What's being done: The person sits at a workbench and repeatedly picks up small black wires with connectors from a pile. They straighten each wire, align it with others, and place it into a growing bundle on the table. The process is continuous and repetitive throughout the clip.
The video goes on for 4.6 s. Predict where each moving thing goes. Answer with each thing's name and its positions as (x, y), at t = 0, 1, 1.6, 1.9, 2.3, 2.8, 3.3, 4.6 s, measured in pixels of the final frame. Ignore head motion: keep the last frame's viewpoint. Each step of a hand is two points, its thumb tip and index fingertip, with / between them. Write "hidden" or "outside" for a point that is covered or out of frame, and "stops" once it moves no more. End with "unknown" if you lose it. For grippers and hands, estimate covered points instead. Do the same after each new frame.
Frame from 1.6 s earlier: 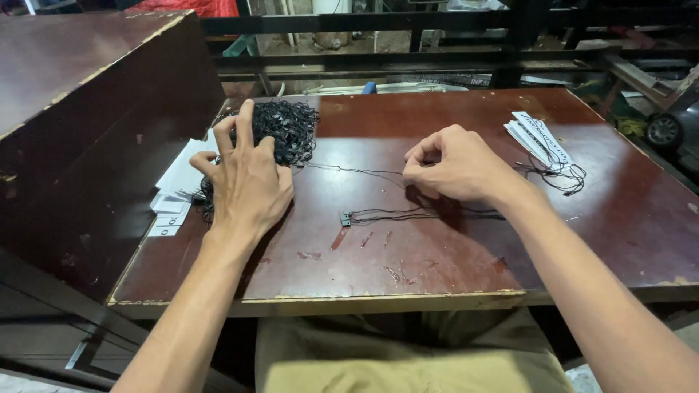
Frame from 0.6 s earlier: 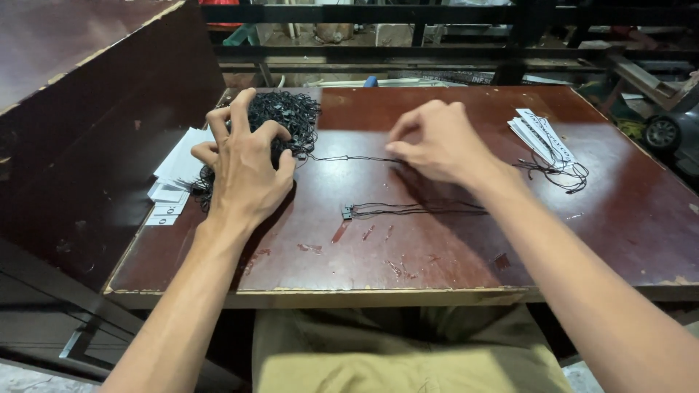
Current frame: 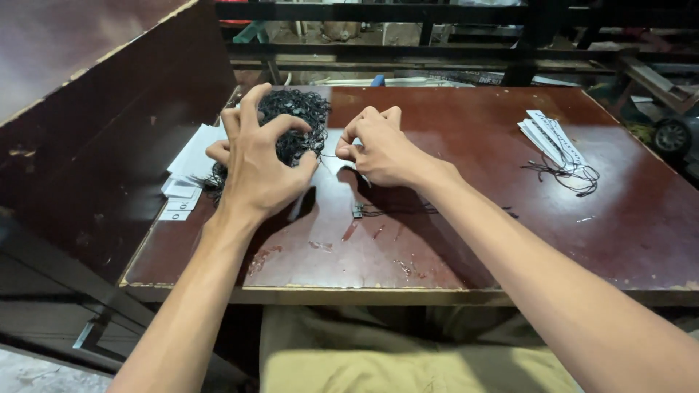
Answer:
thin black wire with connector: (340, 160) (320, 162) (317, 158) (324, 150) (346, 151) (371, 153) (385, 157) (423, 187)
left hand: (311, 161)/(306, 139) (312, 159)/(314, 155) (314, 154)/(310, 155) (310, 153)/(307, 154) (305, 154)/(300, 156) (308, 161)/(304, 163) (313, 163)/(306, 163) (351, 187)/(353, 195)
right hand: (342, 152)/(349, 163) (325, 161)/(323, 158) (321, 158)/(319, 160) (329, 156)/(335, 158) (361, 159)/(373, 157) (411, 158)/(421, 159) (450, 158)/(457, 164) (497, 190)/(496, 197)

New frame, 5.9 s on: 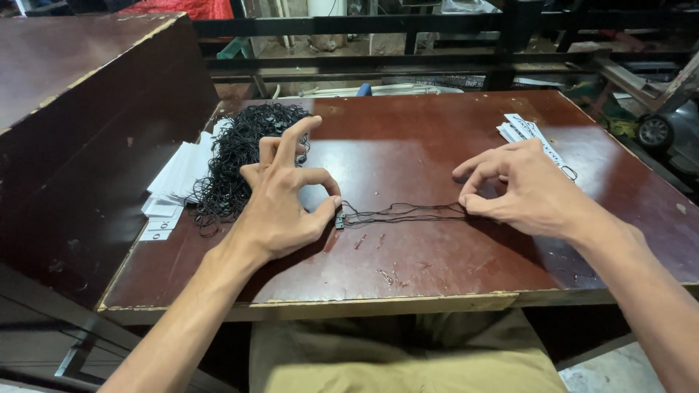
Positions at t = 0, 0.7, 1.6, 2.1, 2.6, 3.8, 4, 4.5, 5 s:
thin black wire with connector: (402, 204) (415, 210) (406, 210) hidden hidden hidden hidden hidden hidden
left hand: (336, 204)/(335, 208) (337, 219)/(334, 221) (296, 175)/(296, 170) (245, 154)/(249, 150) (239, 160)/(255, 160) (187, 151)/(206, 147) (186, 152)/(205, 150) (185, 154)/(205, 150) (197, 156)/(218, 150)
right hand: (467, 201)/(468, 212) (498, 212)/(499, 220) (458, 187)/(456, 192) (351, 181)/(347, 184) (309, 174)/(298, 149) (302, 179)/(303, 181) (288, 190)/(296, 188) (308, 184)/(310, 193) (299, 193)/(296, 202)

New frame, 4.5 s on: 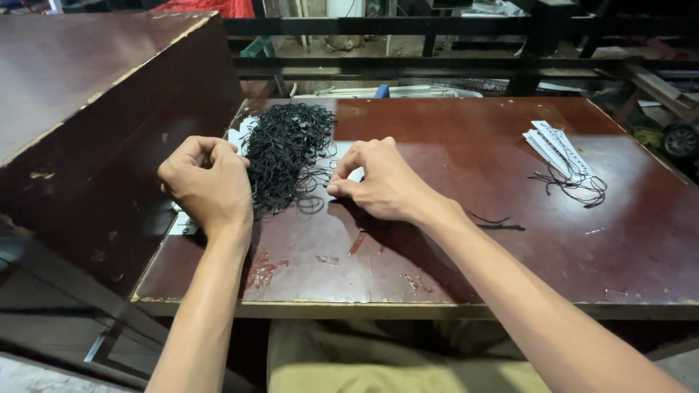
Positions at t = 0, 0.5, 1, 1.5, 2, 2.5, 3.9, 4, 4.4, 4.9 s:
thin black wire with connector: hidden hidden (327, 197) (339, 172) (344, 169) (358, 160) (371, 166) (371, 166) (370, 179) (368, 185)
left hand: (216, 154)/(235, 152) (228, 157)/(248, 151) (234, 158)/(254, 153) (298, 186)/(302, 151) (315, 199)/(311, 168) (304, 191)/(300, 174) (315, 182)/(293, 189) (313, 183)/(295, 188) (287, 176)/(282, 169) (338, 202)/(333, 197)
right hand: (334, 188)/(336, 197) (325, 197)/(322, 205) (337, 189)/(347, 194) (352, 179)/(360, 186) (353, 168)/(361, 174) (368, 156)/(378, 161) (380, 164)/(389, 174) (382, 166)/(389, 176) (382, 168)/(389, 178) (381, 173)/(386, 180)

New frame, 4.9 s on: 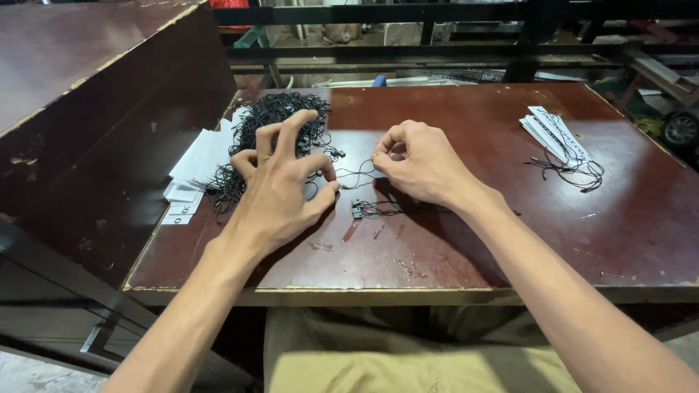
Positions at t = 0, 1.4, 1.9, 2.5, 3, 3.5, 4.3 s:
thin black wire with connector: (360, 171) (332, 171) (325, 176) (329, 176) (333, 175) (350, 174) (352, 176)
left hand: (331, 189)/(326, 185) (310, 186)/(307, 190) (320, 178)/(314, 181) (325, 184)/(327, 176) (316, 184)/(314, 184) (348, 186)/(340, 185) (354, 168)/(350, 173)
right hand: (374, 159)/(379, 167) (342, 159)/(349, 172) (328, 175)/(330, 178) (331, 177)/(334, 179) (342, 176)/(344, 178) (354, 172)/(356, 176) (358, 172)/(361, 173)

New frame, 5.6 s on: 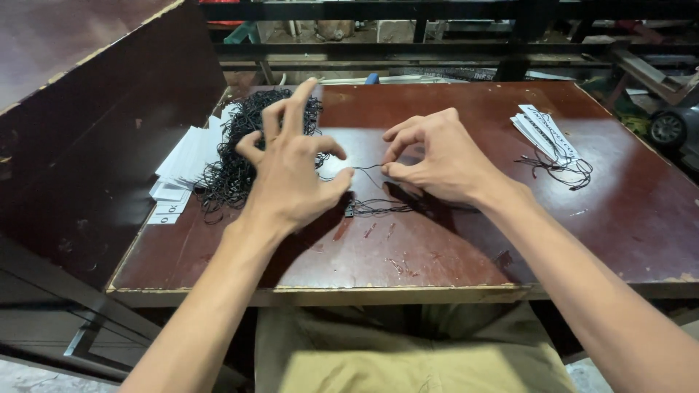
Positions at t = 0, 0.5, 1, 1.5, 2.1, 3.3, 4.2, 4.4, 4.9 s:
thin black wire with connector: (369, 168) (373, 165) (378, 162) (383, 163) (399, 174) (416, 197) (410, 201) stops
left hand: (353, 177)/(343, 170) (358, 176)/(354, 187) (343, 172)/(340, 179) (324, 175)/(323, 182) (333, 186)/(331, 189) (342, 197)/(347, 200) (299, 164)/(307, 157) (298, 173)/(307, 164) (321, 161)/(322, 160)
right hand: (388, 168)/(383, 171) (387, 167)/(385, 172) (409, 162)/(409, 163) (440, 164)/(438, 162) (466, 174)/(469, 175) (489, 204)/(489, 201) (455, 183)/(458, 180) (436, 169)/(437, 166) (408, 160)/(402, 154)

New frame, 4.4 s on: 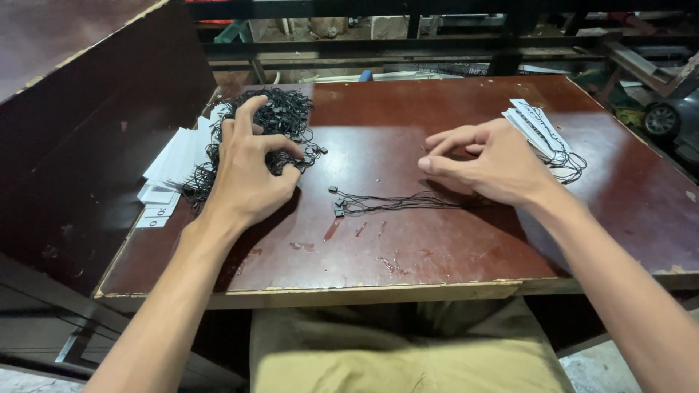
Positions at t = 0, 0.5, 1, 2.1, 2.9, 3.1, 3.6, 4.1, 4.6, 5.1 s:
thin black wire with connector: hidden (317, 151) (370, 165) (362, 177) (368, 173) (380, 166) (377, 157) (371, 159) (389, 159) (389, 155)
left hand: (290, 171)/(299, 162) (312, 159)/(314, 157) (366, 168)/(364, 167) (299, 181)/(301, 173) (343, 173)/(330, 168) (373, 173)/(366, 169) (363, 168)/(359, 178) (350, 171)/(345, 176) (388, 164)/(395, 161) (381, 161)/(384, 167)
right hand: (429, 164)/(429, 161) (400, 157)/(394, 150) (374, 168)/(369, 160) (404, 175)/(393, 167) (402, 166)/(396, 162) (388, 164)/(385, 160) (386, 164)/(386, 161) (399, 159)/(396, 157) (391, 163)/(392, 163) (398, 158)/(395, 159)

